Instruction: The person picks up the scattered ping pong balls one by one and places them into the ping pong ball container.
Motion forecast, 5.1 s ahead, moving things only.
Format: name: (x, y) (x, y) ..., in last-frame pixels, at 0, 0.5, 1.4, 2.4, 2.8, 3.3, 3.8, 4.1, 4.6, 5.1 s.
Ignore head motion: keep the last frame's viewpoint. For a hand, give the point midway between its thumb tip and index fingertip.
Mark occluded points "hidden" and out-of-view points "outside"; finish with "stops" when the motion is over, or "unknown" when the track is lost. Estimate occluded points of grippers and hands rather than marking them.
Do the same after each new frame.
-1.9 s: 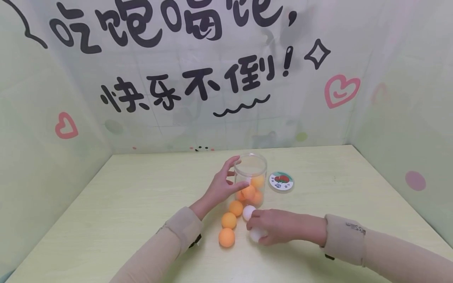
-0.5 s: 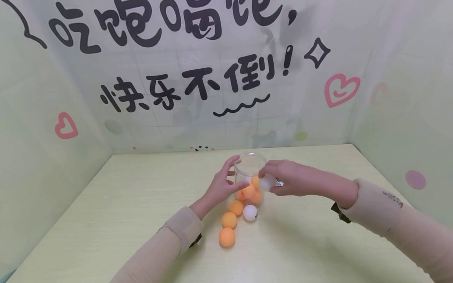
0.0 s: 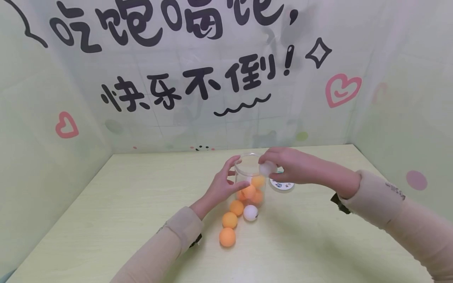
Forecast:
white ping pong ball: (268, 168) (262, 159) (244, 178) stops
orange ping pong ball: (227, 237) (227, 237) (227, 237) (227, 237) (227, 237) (227, 237) (227, 237) (227, 237) (227, 244) (222, 254)
left hand: (238, 169) (238, 169) (238, 169) (238, 170) (238, 170) (238, 168) (226, 184) (223, 220) (222, 243) (219, 259)
right hand: (258, 172) (253, 161) (251, 162) (248, 166) stops

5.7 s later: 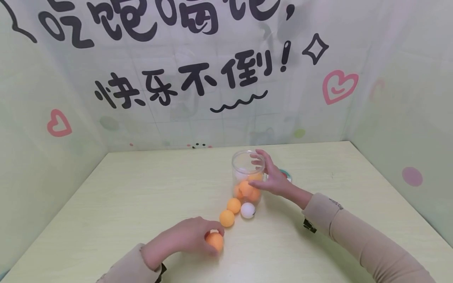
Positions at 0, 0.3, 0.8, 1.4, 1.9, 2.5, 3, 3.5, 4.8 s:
orange ping pong ball: (214, 242) (212, 227) (218, 190) (224, 166) (235, 155) (248, 182) stops
orange ping pong ball: (226, 219) (226, 219) (226, 219) (226, 219) (226, 219) (226, 219) (226, 219) (227, 218) (216, 218)
left hand: (212, 247) (212, 232) (217, 191) (220, 165) (230, 154) (235, 156) (224, 184) (224, 216) (212, 222)

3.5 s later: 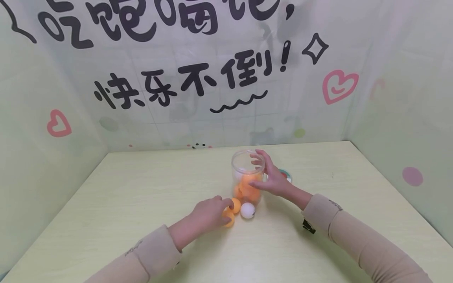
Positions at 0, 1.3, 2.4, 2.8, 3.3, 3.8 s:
orange ping pong ball: (227, 219) (216, 219) (217, 178) (222, 166) (232, 157) (240, 154)
left hand: (225, 216) (213, 222) (216, 179) (221, 166) (231, 156) (238, 153)

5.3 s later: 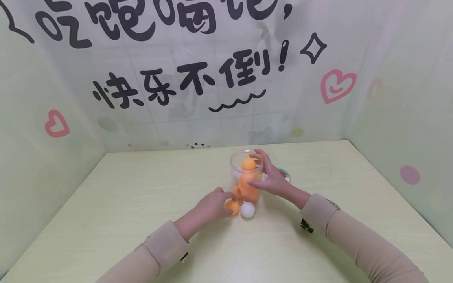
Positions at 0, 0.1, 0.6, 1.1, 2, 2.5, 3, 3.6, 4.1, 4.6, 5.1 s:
orange ping pong ball: (233, 207) (232, 207) (228, 209) (223, 204) (216, 176) (220, 159) (235, 151) (238, 166) stops
left hand: (227, 208) (226, 208) (223, 210) (220, 204) (212, 175) (216, 158) (231, 149) (231, 152) (235, 161) (236, 166) (235, 168)

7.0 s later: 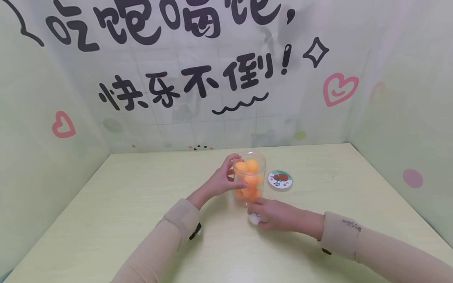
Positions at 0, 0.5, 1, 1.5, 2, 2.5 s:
white ping pong ball: (256, 218) (265, 201) (272, 184) (267, 167) (262, 158) (256, 166)
right hand: (248, 219) (257, 204) (263, 187) (260, 169) (251, 160) (250, 160)

